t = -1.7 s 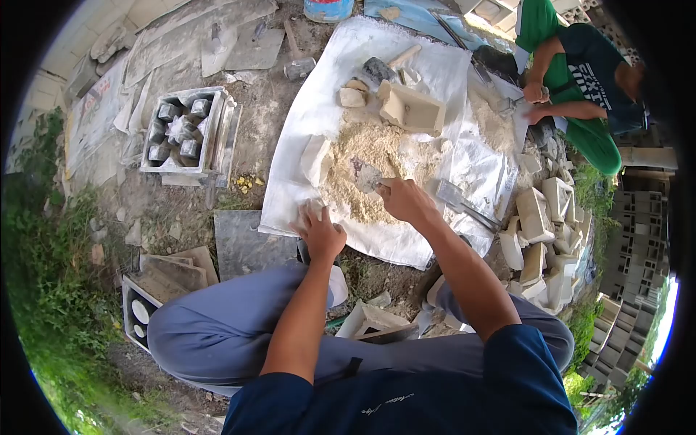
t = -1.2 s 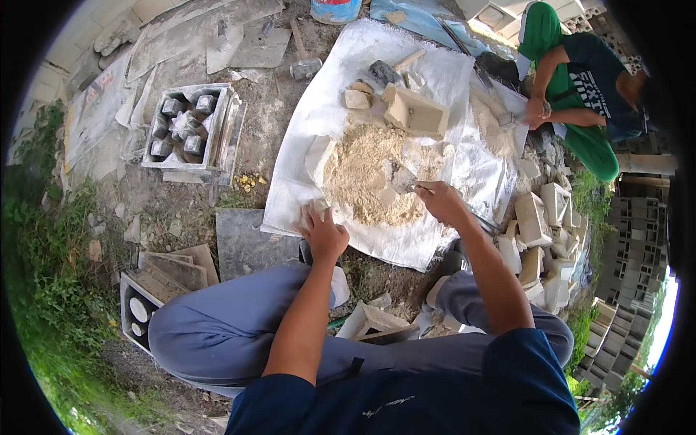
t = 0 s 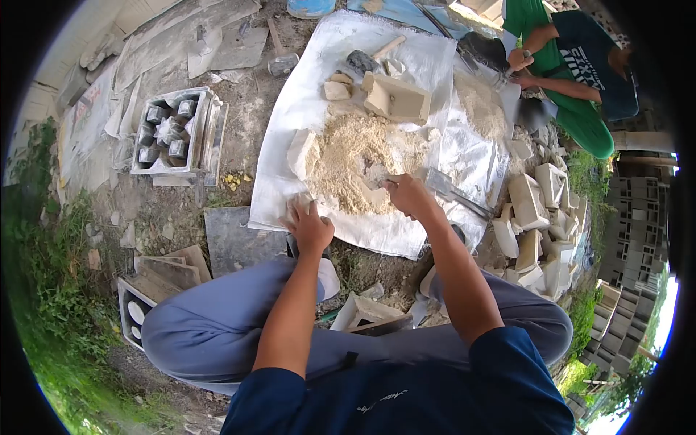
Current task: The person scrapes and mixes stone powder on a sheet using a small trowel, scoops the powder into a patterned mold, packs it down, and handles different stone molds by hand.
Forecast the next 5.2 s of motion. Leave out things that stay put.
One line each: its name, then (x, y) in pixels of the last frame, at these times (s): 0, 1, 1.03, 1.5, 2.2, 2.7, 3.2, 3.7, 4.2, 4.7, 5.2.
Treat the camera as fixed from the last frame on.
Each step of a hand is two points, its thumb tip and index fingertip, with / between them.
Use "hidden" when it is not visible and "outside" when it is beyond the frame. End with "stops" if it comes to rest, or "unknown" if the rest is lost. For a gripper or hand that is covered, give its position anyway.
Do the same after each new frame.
small trowel with wooden handle: (381, 178) (400, 162) (401, 163) (403, 213) (412, 237) (422, 226) (445, 187) (443, 185) (443, 180) (403, 115) (340, 76)
white woven sack sheet: (353, 139) (353, 139) (353, 139) (353, 139) (356, 133) (358, 131) (364, 122) (365, 123) (357, 135) (351, 134) (351, 134)
right hand: (386, 186)/(389, 192) (415, 191)/(408, 177) (418, 194)/(412, 176) (389, 223)/(393, 220) (420, 246)/(419, 247) (431, 233)/(426, 231) (452, 200)/(451, 202) (459, 194)/(457, 190) (480, 170)/(477, 172) (427, 74)/(428, 90) (315, 30)/(328, 42)

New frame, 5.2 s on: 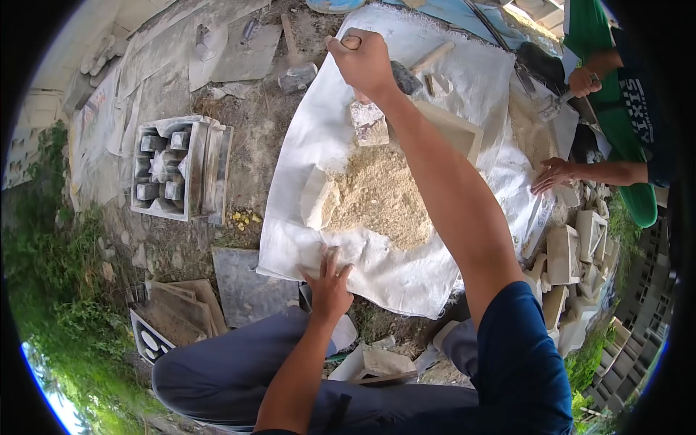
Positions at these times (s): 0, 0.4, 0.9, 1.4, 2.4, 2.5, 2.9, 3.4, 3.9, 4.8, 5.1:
small trowel with wooden handle: (367, 112) (372, 121) (389, 164) (351, 138) (488, 213) (492, 219) (462, 211) (487, 201) (433, 182) (358, 109) (351, 117)
right hand: (332, 42)/(351, 60) (349, 56)/(361, 70) (377, 114)/(382, 128) (318, 74)/(333, 91) (551, 201)/(542, 210) (553, 205)/(545, 211) (516, 201)/(512, 207) (543, 193)/(537, 198) (485, 152)/(482, 165) (347, 42)/(357, 55) (333, 58)/(346, 73)

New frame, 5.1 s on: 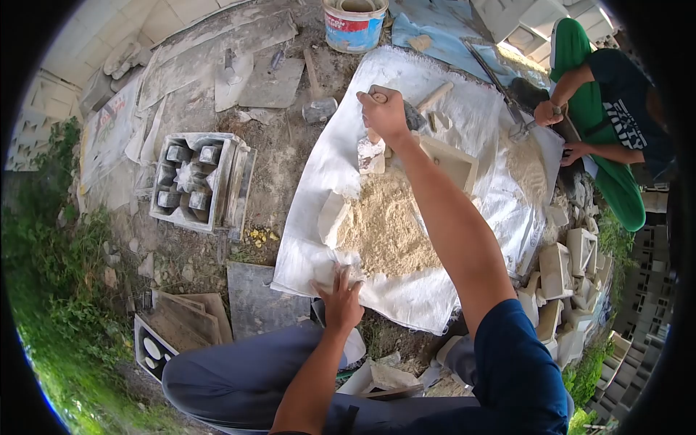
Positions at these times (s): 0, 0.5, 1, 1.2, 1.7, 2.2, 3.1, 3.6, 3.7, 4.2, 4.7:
small trowel with wooden handle: (372, 147) (379, 180) (418, 255) (424, 264) (423, 263) (411, 244) (416, 275) (456, 260) (454, 267) (414, 271) (410, 276)
right hand: (359, 96)/(369, 110) (374, 137)/(384, 153) (427, 275)/(433, 260) (430, 303)/(440, 279) (417, 292)/(419, 298) (410, 256)/(414, 273) (419, 290)/(421, 275) (436, 290)/(451, 268) (437, 298)/(455, 277) (405, 296)/(419, 273) (396, 301)/(409, 281)

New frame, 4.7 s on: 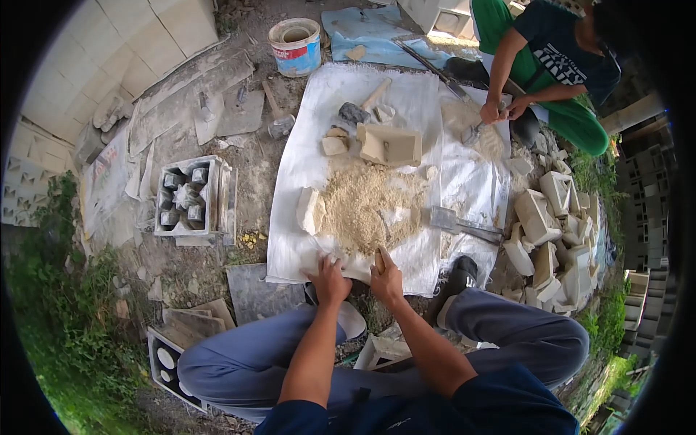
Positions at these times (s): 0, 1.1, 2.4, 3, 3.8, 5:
small trowel with wooden handle: (383, 241) (365, 192) (395, 223) (397, 217) (325, 248) (387, 224)
pale broken stone chunk: (310, 210) (310, 210) (310, 210) (315, 208) (290, 216) (290, 216)
left hand: (344, 279)/(340, 262) (344, 278)/(339, 261) (319, 252)/(312, 246) (320, 207)/(307, 190) (277, 226)/(266, 223) (345, 261)/(331, 239)
right hand: (376, 266)/(384, 247) (387, 217)/(375, 196) (405, 238)/(403, 232) (403, 233)/(402, 225) (338, 268)/(338, 254) (406, 239)/(406, 225)

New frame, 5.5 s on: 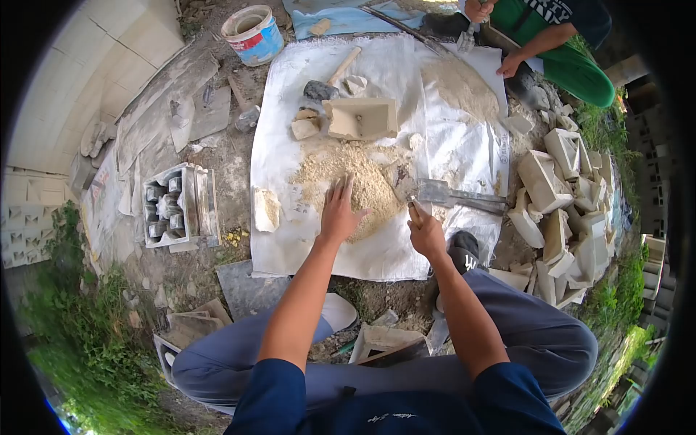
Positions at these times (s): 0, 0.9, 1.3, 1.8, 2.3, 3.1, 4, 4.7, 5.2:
left hand: (370, 208)/(353, 176) (337, 175)/(330, 177) (335, 169)/(342, 177) (337, 172)/(341, 177) (335, 173)/(338, 188) (323, 182)/(328, 196) (348, 216)/(350, 198) (331, 203)/(330, 188) (346, 196)/(341, 205)

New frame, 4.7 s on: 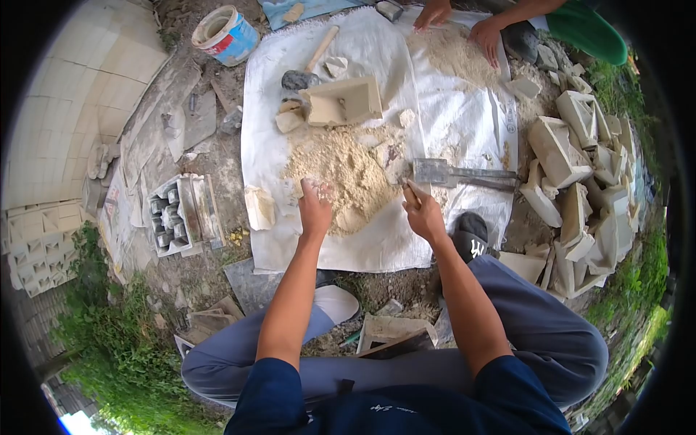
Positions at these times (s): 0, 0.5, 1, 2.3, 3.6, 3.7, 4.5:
small trowel with wooden handle: (402, 179) (403, 179) (402, 182) hidden (406, 204) stops
left hand: (320, 196)/(318, 181) (333, 187)/(331, 196) (337, 202)/(333, 204) (254, 216)/(246, 204) (153, 231)/(170, 233) (153, 231)/(170, 233) (160, 244)/(181, 239)
right hand: (407, 201)/(409, 182) (406, 202)/(408, 182) (406, 197)/(416, 173) (277, 169)/(282, 158) (183, 226)/(215, 210) (183, 227)/(216, 210) (181, 211)/(207, 204)

